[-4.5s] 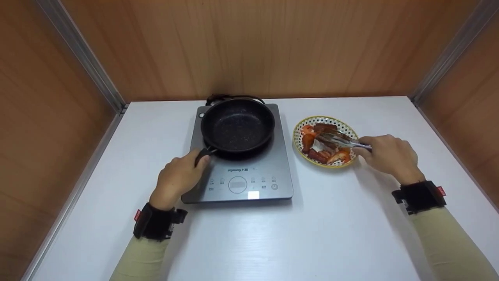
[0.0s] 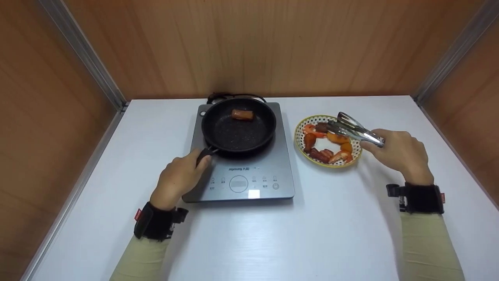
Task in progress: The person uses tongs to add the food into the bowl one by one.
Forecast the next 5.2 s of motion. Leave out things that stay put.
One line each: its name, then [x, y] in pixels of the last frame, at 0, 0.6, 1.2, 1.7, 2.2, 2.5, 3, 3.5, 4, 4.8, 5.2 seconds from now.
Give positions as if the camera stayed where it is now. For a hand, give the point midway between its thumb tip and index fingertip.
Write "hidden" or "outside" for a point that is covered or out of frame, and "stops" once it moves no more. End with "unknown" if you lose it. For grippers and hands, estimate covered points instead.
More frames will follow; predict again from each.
metal tongs: [358, 131] [361, 137] [359, 140] [359, 142] [357, 142] [357, 142] [357, 142] [356, 141] [355, 141] [354, 132] [323, 121]
orange chicken wing: [338, 138] [338, 138] [338, 138] [338, 138] [338, 138] [338, 138] [338, 138] [334, 138] [333, 138] [331, 125] [297, 112]
right hand: [360, 139] [364, 144] [363, 146] [363, 149] [361, 149] [361, 149] [360, 149] [360, 148] [360, 148] [358, 139] [327, 128]

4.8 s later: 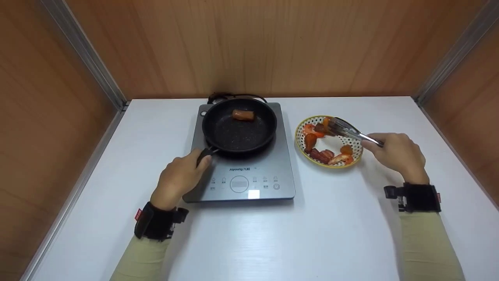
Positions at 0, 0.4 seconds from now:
metal tongs: [355, 133] [323, 122]
orange chicken wing: [331, 126] [298, 112]
right hand: [358, 140] [328, 129]

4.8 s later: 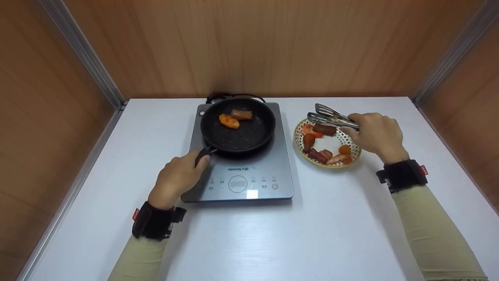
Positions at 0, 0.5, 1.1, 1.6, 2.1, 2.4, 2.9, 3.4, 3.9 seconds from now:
metal tongs: [337, 119] [347, 128] [346, 129] [346, 131] [347, 132] [347, 132] [349, 132] [344, 124] [311, 114]
long dark brown meat piece: [324, 130] [324, 130] [324, 130] [324, 130] [326, 128] [326, 128] [327, 127] [321, 118] [282, 109]
right hand: [343, 126] [354, 134] [352, 134] [353, 136] [352, 137] [353, 138] [355, 138] [352, 131] [318, 120]

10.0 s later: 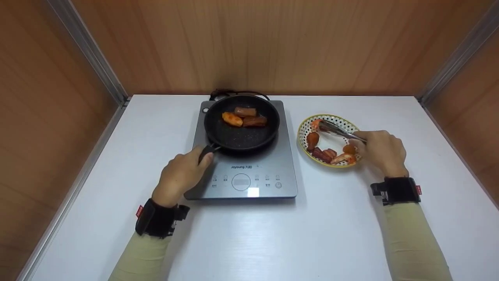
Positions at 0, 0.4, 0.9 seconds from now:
metal tongs: [342, 131] [340, 126] [309, 121]
red-orange shrimp: [318, 124] [315, 119] [282, 111]
right hand: [348, 140] [347, 134] [317, 129]

